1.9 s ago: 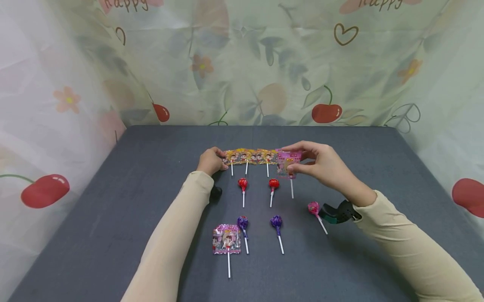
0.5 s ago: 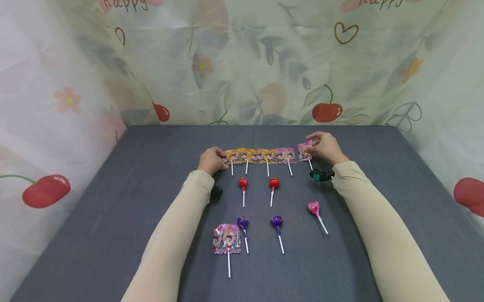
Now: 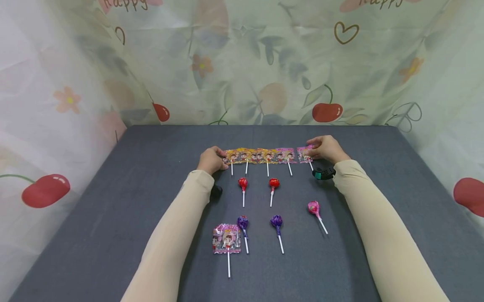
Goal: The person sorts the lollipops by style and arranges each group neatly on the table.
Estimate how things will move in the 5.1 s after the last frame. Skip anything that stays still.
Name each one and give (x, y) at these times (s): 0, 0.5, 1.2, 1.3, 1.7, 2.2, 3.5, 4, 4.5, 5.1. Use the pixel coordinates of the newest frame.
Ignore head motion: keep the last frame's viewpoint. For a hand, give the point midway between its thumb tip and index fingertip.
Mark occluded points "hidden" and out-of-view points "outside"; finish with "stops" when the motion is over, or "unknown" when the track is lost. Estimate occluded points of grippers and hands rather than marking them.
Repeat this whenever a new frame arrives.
flat lollipop in pink wrapper: (227, 241) (227, 241) (227, 241) (227, 241) (227, 241) (227, 241) (226, 240) (228, 237) (224, 230) (246, 191)
right hand: (304, 148) (304, 149) (304, 150) (303, 150) (304, 147) (273, 144) (225, 230) (227, 229) (228, 220) (250, 183)

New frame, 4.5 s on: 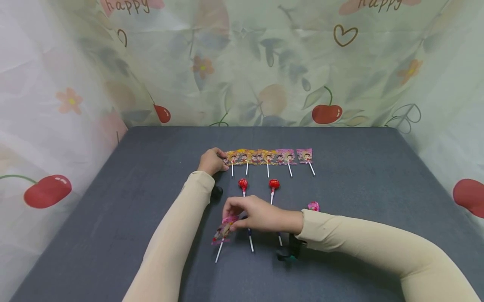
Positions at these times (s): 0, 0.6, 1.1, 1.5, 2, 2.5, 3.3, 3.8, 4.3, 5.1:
flat lollipop in pink wrapper: (225, 231) (247, 192) (290, 149) (311, 140) (322, 146) (325, 155) stops
right hand: (228, 221) (250, 183) (291, 141) (312, 130) (321, 137) (324, 147) (324, 150) stops

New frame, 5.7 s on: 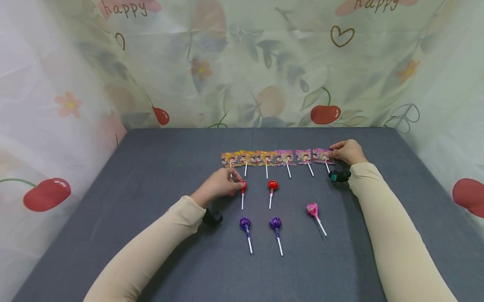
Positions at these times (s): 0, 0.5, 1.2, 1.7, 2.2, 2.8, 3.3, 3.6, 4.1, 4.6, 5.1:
red round lollipop: (243, 189) (244, 190) (251, 198) stops
red round lollipop: (272, 189) (272, 189) (272, 189) (272, 189) (272, 189) (272, 189) (272, 189) (272, 189) (270, 187) (261, 195) (260, 196)
left hand: (242, 183) (245, 186) (252, 193) stops
right hand: (326, 151) (325, 151) (325, 151) (325, 150) (324, 142) (294, 140) (269, 174) (267, 182) (267, 183) (257, 190) (257, 192)

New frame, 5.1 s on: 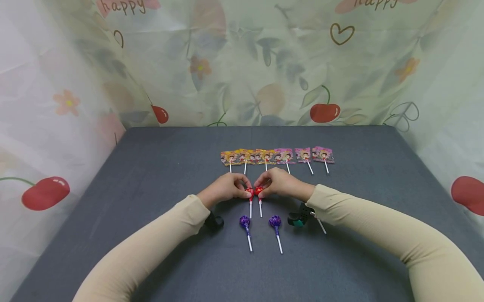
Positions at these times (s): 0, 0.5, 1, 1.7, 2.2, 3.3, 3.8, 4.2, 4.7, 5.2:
purple round lollipop: (276, 226) (276, 226) (276, 226) (276, 226) (276, 226) (275, 225) (271, 204) (269, 192) stops
right hand: (256, 191) (256, 190) (256, 190) (256, 186) (264, 201) (268, 219) (266, 200) (265, 187) stops

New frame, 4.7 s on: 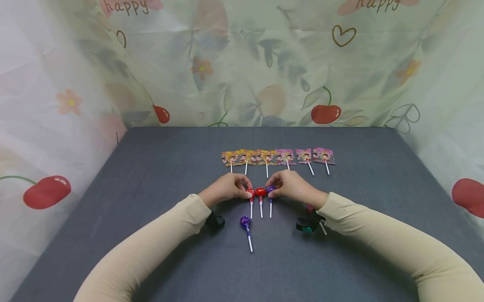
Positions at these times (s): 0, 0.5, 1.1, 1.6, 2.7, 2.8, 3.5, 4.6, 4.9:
purple round lollipop: (247, 226) (247, 226) (247, 226) (247, 226) (247, 226) (246, 225) (247, 226) (280, 189) (281, 194)
right hand: (266, 190) (266, 190) (266, 190) (265, 188) (244, 216) (243, 216) (243, 221) (277, 185) (278, 189)

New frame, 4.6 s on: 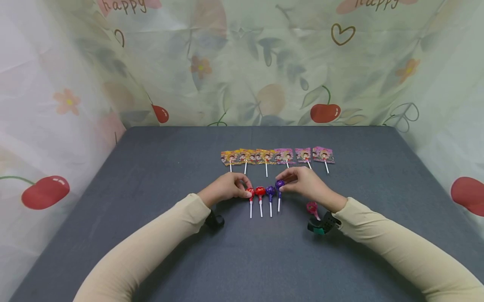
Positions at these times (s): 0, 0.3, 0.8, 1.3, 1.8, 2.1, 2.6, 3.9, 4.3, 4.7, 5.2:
pink round lollipop: (313, 210) (313, 210) (313, 210) (313, 210) (313, 210) (313, 210) (314, 211) (292, 192) (290, 193) (290, 193) hidden
right hand: (276, 184) (277, 188) (277, 188) (276, 188) (283, 178) (295, 183) (305, 203) (288, 185) stops

